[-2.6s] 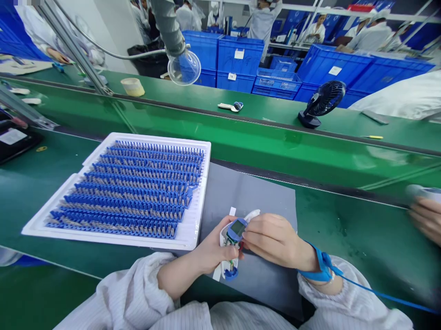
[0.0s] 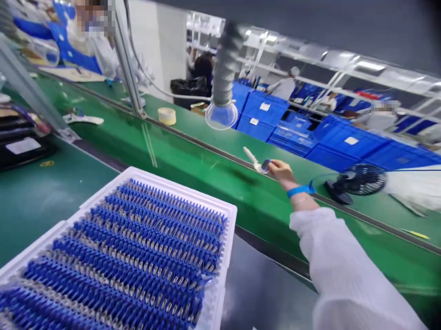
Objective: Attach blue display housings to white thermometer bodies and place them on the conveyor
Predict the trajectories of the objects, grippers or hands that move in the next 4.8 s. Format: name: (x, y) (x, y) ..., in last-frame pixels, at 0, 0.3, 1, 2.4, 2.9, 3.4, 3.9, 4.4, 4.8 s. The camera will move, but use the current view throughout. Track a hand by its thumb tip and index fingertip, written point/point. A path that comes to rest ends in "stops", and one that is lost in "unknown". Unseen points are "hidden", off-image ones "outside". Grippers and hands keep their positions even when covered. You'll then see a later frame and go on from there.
right hand: (268, 163)/(267, 165) (314, 276)/(288, 251) unknown

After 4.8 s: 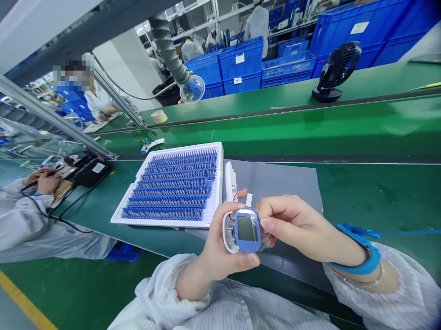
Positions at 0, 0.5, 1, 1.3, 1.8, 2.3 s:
left hand: (260, 270)/(244, 211) (264, 276)/(248, 211) (265, 272)/(243, 211) (264, 266)/(241, 208) (265, 253)/(244, 207) (265, 253)/(243, 209)
right hand: (256, 222)/(272, 236) (265, 223)/(277, 237) (259, 224)/(274, 239) (254, 230)/(273, 237) (249, 228)/(264, 229) (252, 232)/(266, 231)

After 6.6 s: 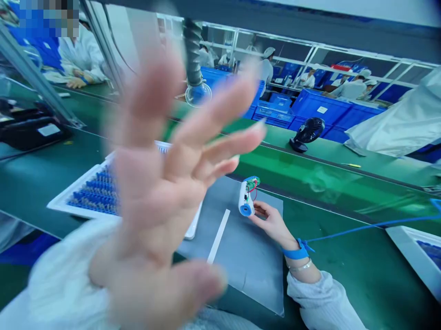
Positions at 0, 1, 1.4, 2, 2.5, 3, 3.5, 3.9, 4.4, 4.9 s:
white thermometer body with blue display housing: (247, 197) (232, 216) (239, 230) (231, 237) (234, 239) (234, 242) (237, 223) (239, 224) (235, 221) (234, 222)
left hand: (236, 244)/(205, 141) (235, 229)/(235, 208) (245, 250)/(246, 223) (236, 240)/(248, 229) (238, 242)/(250, 232) (239, 245)/(250, 239) (236, 249)/(242, 215) (240, 249)/(246, 214) (247, 252)/(238, 211) (245, 244)/(241, 214)
right hand: (248, 216)/(247, 205) (244, 233)/(236, 215) (248, 238)/(240, 229) (247, 247)/(241, 241) (256, 238)/(251, 235) (253, 242)/(248, 241) (257, 224)/(255, 220) (251, 226)/(241, 219) (243, 226)/(241, 224) (239, 230)/(239, 229)

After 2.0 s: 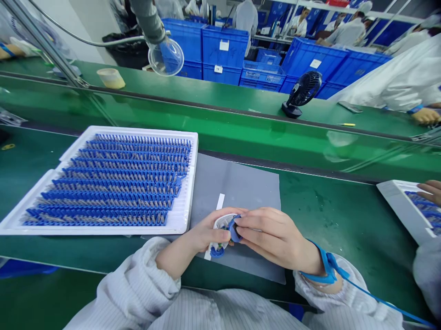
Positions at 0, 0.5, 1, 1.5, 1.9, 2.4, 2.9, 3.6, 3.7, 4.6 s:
white thermometer body with blue display housing: (226, 232) (230, 233) (229, 236) (230, 215) (233, 216) (230, 210) (228, 211) (229, 214) (229, 211) (238, 213)
left hand: (232, 236)/(245, 216) (234, 237)/(247, 218) (236, 240)/(248, 226) (232, 247)/(236, 205) (237, 243)/(241, 202) (246, 240)/(232, 198) (243, 231)/(235, 201) (242, 230)/(238, 201) (242, 227)/(236, 199) (236, 202)/(233, 200)
right hand: (245, 240)/(237, 236) (254, 229)/(249, 229) (251, 233)/(245, 235) (255, 213)/(251, 208) (248, 217)/(235, 208) (239, 216)/(237, 212) (234, 221)/(235, 217) (233, 222)/(236, 218) (232, 217)/(237, 215) (257, 197)/(258, 210)

